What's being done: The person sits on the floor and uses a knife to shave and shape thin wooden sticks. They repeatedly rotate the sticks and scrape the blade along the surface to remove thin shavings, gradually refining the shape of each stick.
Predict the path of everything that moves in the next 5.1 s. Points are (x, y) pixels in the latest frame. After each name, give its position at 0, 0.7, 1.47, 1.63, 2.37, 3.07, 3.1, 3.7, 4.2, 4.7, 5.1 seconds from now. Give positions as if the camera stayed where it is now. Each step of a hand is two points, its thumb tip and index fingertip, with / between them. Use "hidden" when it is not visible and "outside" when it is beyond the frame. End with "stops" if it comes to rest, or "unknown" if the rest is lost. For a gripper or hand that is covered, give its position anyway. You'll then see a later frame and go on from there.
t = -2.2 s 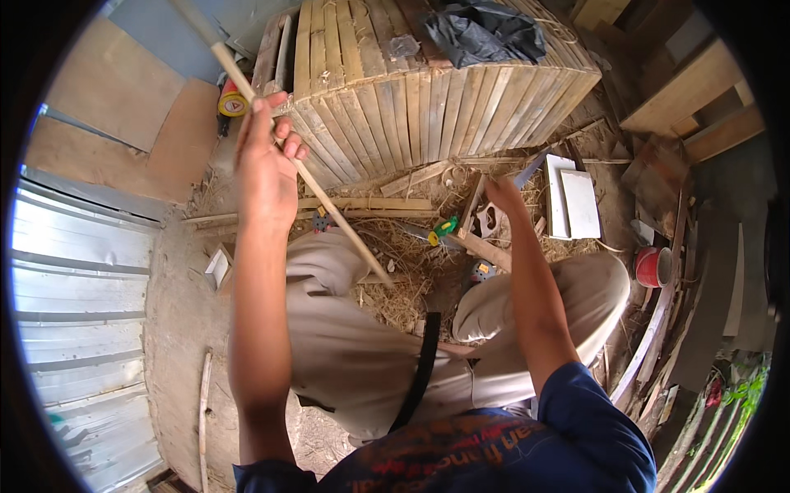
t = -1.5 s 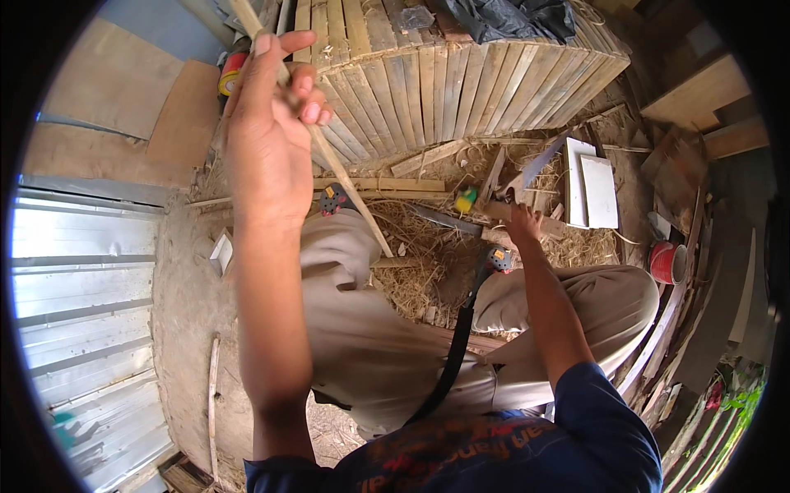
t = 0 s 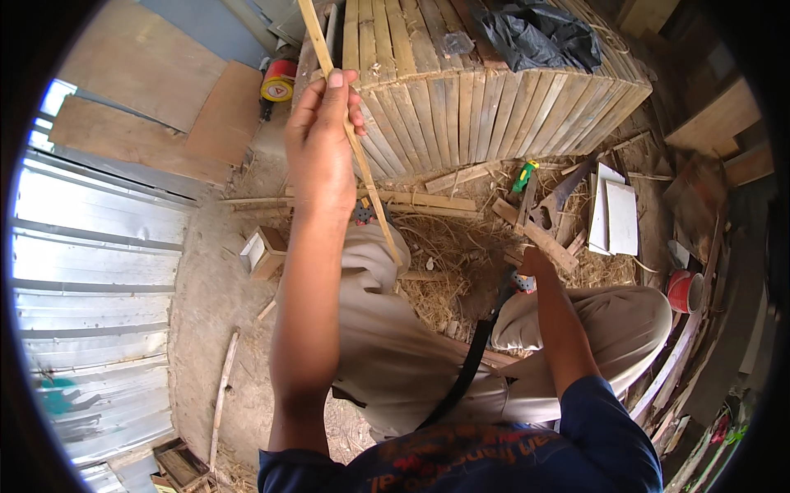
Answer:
thin bamboo stick: (351, 133) (327, 147) (407, 171) (446, 168) (427, 176) (454, 229) (454, 229) (449, 233) (449, 254) (435, 198) (445, 198)
machete with wooden handle: (509, 256) (479, 180) (365, 12) outside (405, 155) (456, 190) (451, 191) (442, 187) (447, 183) (424, 199) (419, 222)
left hand: (336, 75)/(358, 77) (309, 79)/(321, 82) (409, 135)/(430, 128) (449, 168)/(457, 153) (419, 177)/(433, 165) (427, 282)/(434, 265) (427, 285)/(434, 269) (425, 298)/(434, 289) (423, 306)/(435, 304) (426, 200)/(444, 213) (434, 232)/(436, 226)
right hand: (519, 273)/(526, 261) (516, 198)/(528, 198) (505, 145)/(507, 120) (453, 123)/(458, 104) (489, 189)/(500, 165) (525, 227)/(517, 203) (524, 228)/(516, 204) (518, 220)/(522, 203) (524, 226)/(524, 203) (508, 214)/(505, 184) (513, 217)/(511, 191)

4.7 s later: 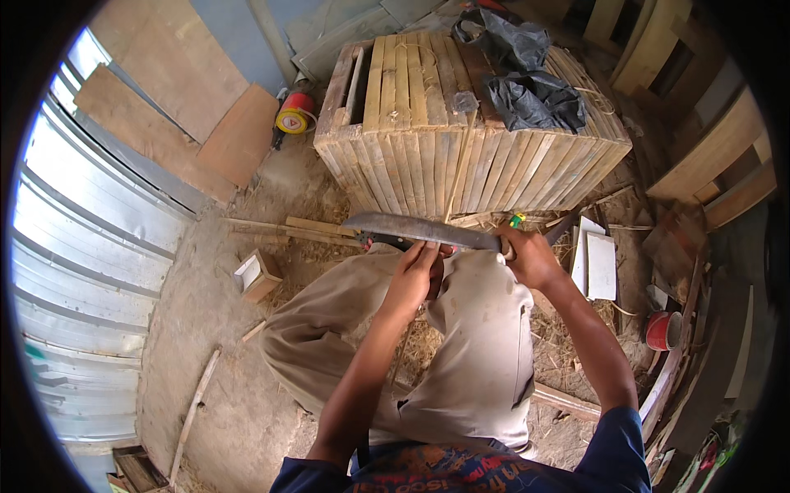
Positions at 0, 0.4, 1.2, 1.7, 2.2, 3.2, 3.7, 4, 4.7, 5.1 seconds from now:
thin bamboo stick: (439, 240) (449, 240) (428, 289) (431, 254) (441, 259) (447, 289) (423, 269) (449, 232) (392, 326) (462, 219)
machete with wooden handle: (442, 233) (442, 253) (463, 239) (467, 229) (457, 233) (481, 230) (465, 241) (437, 245) (496, 221) (441, 229)
left hand: (431, 241)/(446, 254) (438, 269)/(439, 265) (399, 345)/(406, 357) (424, 271)/(439, 286) (433, 288)/(433, 293) (429, 330)/(428, 331) (423, 288)/(428, 297) (446, 252)/(449, 254) (382, 376)/(387, 379) (447, 248)/(450, 254)
right hand: (501, 260)/(500, 233) (506, 262)/(506, 239) (527, 260)/(537, 246) (521, 266)/(528, 258) (516, 269)/(521, 253) (522, 278)/(530, 262) (523, 256)/(521, 240) (494, 256)/(500, 244) (517, 274)/(523, 273) (499, 254)/(504, 235)

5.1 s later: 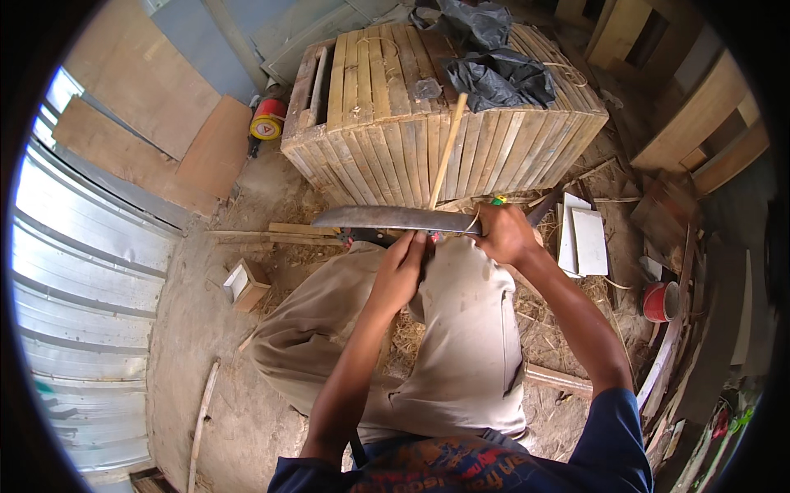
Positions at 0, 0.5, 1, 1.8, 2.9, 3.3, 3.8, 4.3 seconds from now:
thin bamboo stick: (432, 207) (433, 224) (384, 287) (432, 248) (434, 223) (396, 325) (440, 215) (407, 347)
machete with wooden handle: (415, 219) (415, 248) (479, 196) (439, 230) (416, 246) (471, 215) (423, 225) (467, 216)
left hand: (419, 238)/(424, 244) (422, 256)/(427, 249) (375, 331)/(384, 347) (420, 281)/(423, 269) (424, 243)/(430, 249) (379, 367)/(387, 380) (435, 226)/(442, 229) (388, 372)/(393, 384)
right hand: (477, 239)/(480, 219) (481, 239)/(479, 225) (492, 244)/(499, 242) (494, 243)/(497, 229) (484, 241)/(481, 221) (505, 250)/(508, 242) (493, 237)/(485, 221) (511, 260)/(509, 252)

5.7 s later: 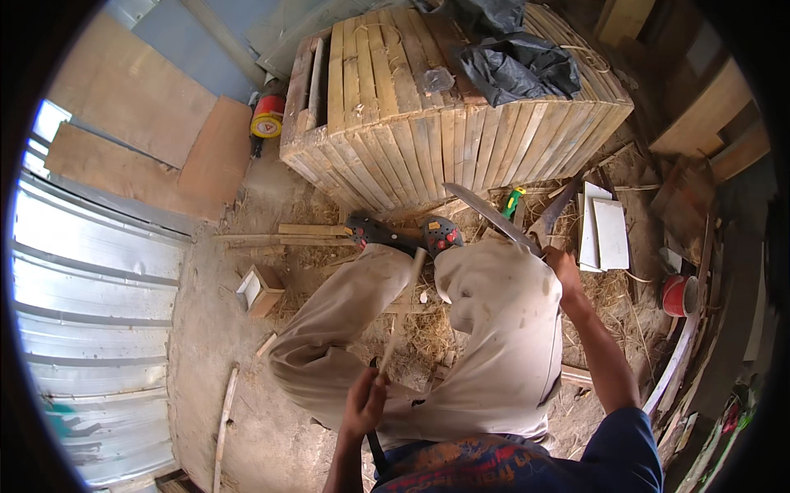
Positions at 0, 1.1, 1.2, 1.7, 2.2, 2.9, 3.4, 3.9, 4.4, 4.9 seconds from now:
thin bamboo stick: (395, 333) (374, 331) (368, 310) (388, 247) (373, 256) (347, 250) (404, 215) (406, 226) (333, 265) (286, 226)
machete with wooden handle: (501, 222) (519, 204) (520, 167) (515, 101) (456, 141) (398, 182) (400, 189) (400, 200) (419, 158) (429, 102)
left hand: (382, 375)/(388, 376) (367, 360)/(385, 356) (364, 330)/(383, 321) (399, 274)/(400, 257) (388, 273)/(389, 259) (377, 256)/(386, 255) (452, 219)/(441, 216) (446, 228)/(439, 225) (334, 243)/(340, 231) (299, 216)/(328, 175)
right hand: (537, 261)/(540, 258) (533, 254)/(544, 253) (532, 230)/(539, 233) (545, 186)/(552, 174) (510, 187)/(520, 173) (445, 241)/(457, 171) (462, 224)/(456, 175) (459, 231)/(458, 180) (472, 203)/(480, 163) (472, 191)/(470, 163)

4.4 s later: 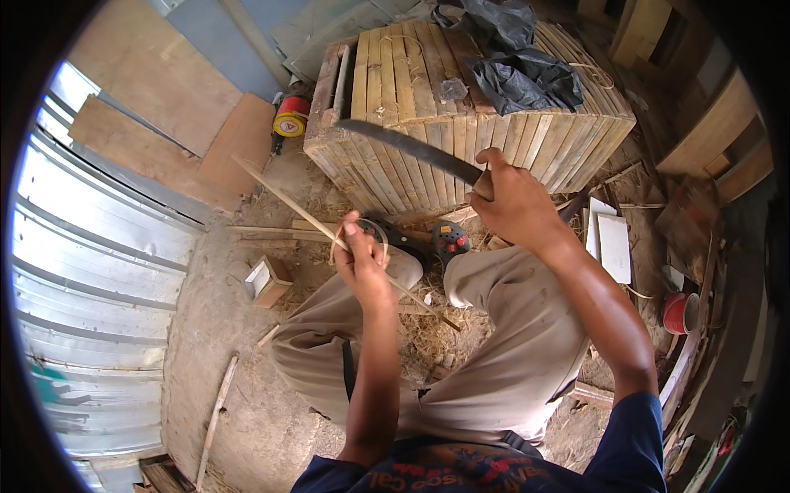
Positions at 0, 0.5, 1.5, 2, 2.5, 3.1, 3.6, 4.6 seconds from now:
thin bamboo stick: (346, 246) (310, 198) (470, 138) (468, 167) (481, 182) (429, 211) (447, 218) (448, 213)
machete with wooden handle: (432, 155) (442, 103) (492, 90) (466, 115) (453, 140) (459, 143) (439, 240) (456, 231)
left hand: (349, 225)/(355, 216) (323, 188)/(351, 158) (375, 315)/(359, 312) (398, 289)/(407, 271) (413, 303)/(401, 315) (415, 248)/(432, 272) (437, 241)/(441, 250) (433, 249)/(444, 259)
right hand: (478, 198)/(487, 163) (476, 182)/(476, 160) (518, 154)/(531, 142) (515, 170)/(521, 154) (524, 186)/(522, 167) (515, 181)/(521, 151) (512, 248)/(509, 234) (519, 247)/(519, 228)

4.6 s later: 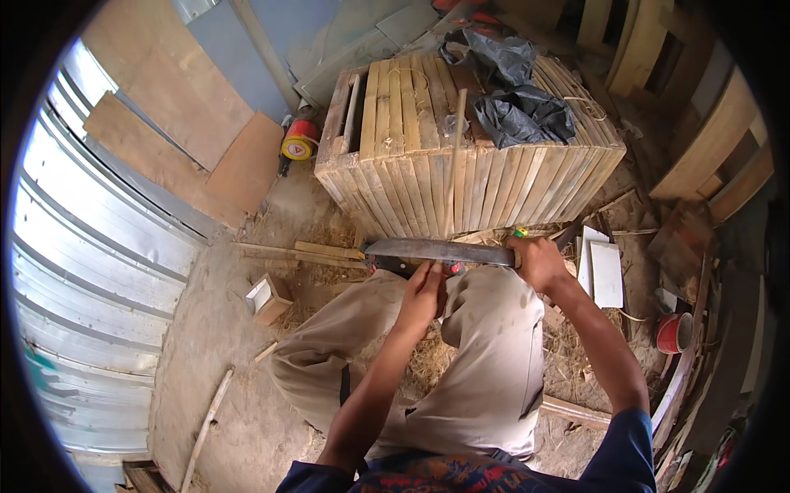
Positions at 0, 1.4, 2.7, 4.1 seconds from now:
thin bamboo stick: (447, 234) (388, 255) (354, 270) (233, 232)
machete with wooden handle: (454, 251) (506, 127) (390, 189) (349, 221)
left hand: (432, 267)/(442, 276) (385, 290)/(393, 278) (262, 398)/(331, 344) (145, 325)/(203, 295)
right hand: (513, 268)/(513, 249) (508, 180)/(519, 187) (380, 216)/(384, 228) (369, 264)/(371, 274)

